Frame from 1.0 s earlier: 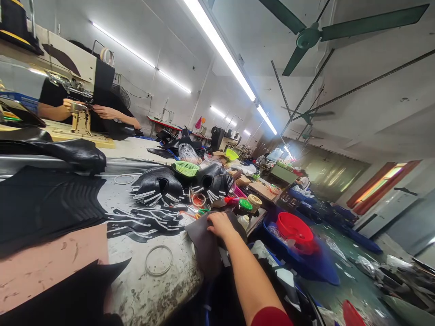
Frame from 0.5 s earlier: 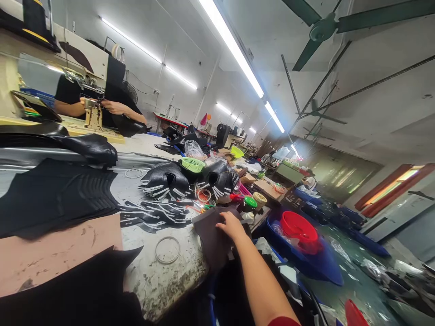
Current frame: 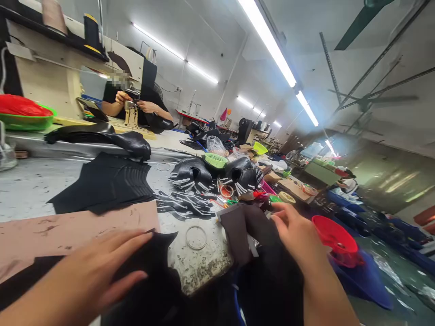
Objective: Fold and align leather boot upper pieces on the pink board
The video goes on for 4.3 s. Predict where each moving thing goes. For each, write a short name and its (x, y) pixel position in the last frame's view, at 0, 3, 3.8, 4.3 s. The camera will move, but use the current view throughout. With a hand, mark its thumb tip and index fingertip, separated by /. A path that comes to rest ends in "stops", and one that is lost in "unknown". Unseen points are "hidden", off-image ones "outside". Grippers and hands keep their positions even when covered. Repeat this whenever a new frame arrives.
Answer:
brown and black leather boot upper: (133, 285) outside outside outside
right hand: (271, 217)/(267, 208) outside outside outside

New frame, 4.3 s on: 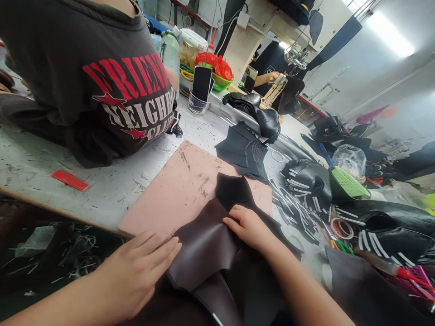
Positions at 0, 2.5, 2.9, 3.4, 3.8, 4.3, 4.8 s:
brown and black leather boot upper: (214, 256) (228, 210) (214, 208) (210, 205) (210, 203) (207, 203) (205, 203)
left hand: (160, 272)/(184, 250) outside/(271, 324) (211, 243)/(210, 235) (223, 240)/(221, 241) (223, 240)/(219, 241) (221, 240)/(218, 241) (226, 282)/(244, 253)
right hand: (224, 219)/(232, 229) (271, 205)/(261, 192) (250, 238)/(250, 204) (238, 239)/(245, 239) (237, 240)/(244, 235) (236, 241)/(243, 237) (246, 239)/(240, 229)

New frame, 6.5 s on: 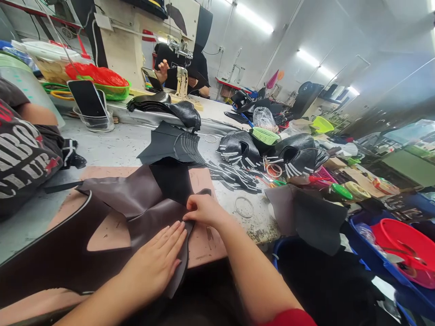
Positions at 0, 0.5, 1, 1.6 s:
brown and black leather boot upper: (128, 222) (128, 222) (128, 228) (131, 235)
left hand: (179, 257)/(188, 233) (178, 251)/(188, 232) (170, 274)/(181, 244) (126, 287)/(162, 263)
right hand: (184, 218)/(189, 212) (197, 196)/(204, 200) (182, 243)/(179, 224) (172, 220)/(173, 211)

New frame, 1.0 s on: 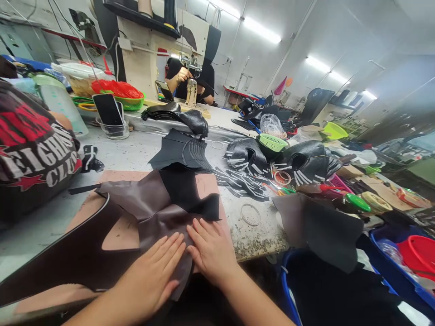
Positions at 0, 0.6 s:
left hand: (175, 276)/(187, 248) (135, 285)/(169, 265)
right hand: (188, 246)/(186, 227) (179, 223)/(181, 214)

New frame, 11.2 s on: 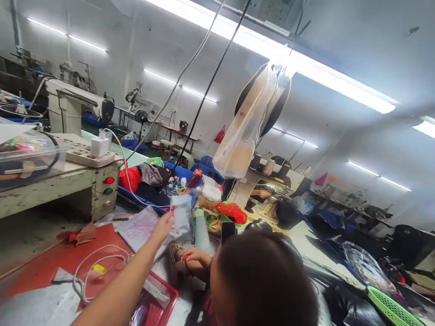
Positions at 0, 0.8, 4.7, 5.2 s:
pale blue wet wipes packet: (181, 216) (37, 312) outside outside
red rectangular plastic basket: (152, 304) (152, 304) outside (141, 320)
left hand: (173, 212)/(172, 210) outside (128, 283)/(127, 285) (145, 312)/(142, 321)
right hand: (174, 280)/(174, 271) outside (151, 320)/(144, 316) (143, 324)/(141, 322)

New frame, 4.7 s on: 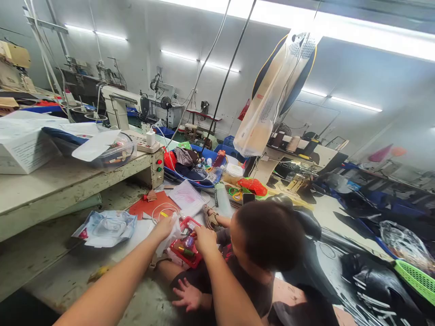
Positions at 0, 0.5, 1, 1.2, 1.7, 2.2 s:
white wipe: (170, 234) (181, 257) (179, 265) (180, 267) (184, 268) (173, 273)
red rectangular plastic basket: (188, 243) (192, 232) (192, 232) (192, 232) (192, 232) (191, 239)
left hand: (182, 217)/(181, 218) (193, 232)/(192, 236) (189, 242)/(187, 243) (188, 246)/(186, 248) (192, 249)/(190, 249) (178, 252)/(176, 252)
right hand: (197, 235)/(193, 233) (193, 236)/(192, 236) (192, 240)/(191, 240) (193, 242)/(191, 242) (194, 246)/(193, 247) (193, 247)/(191, 247)

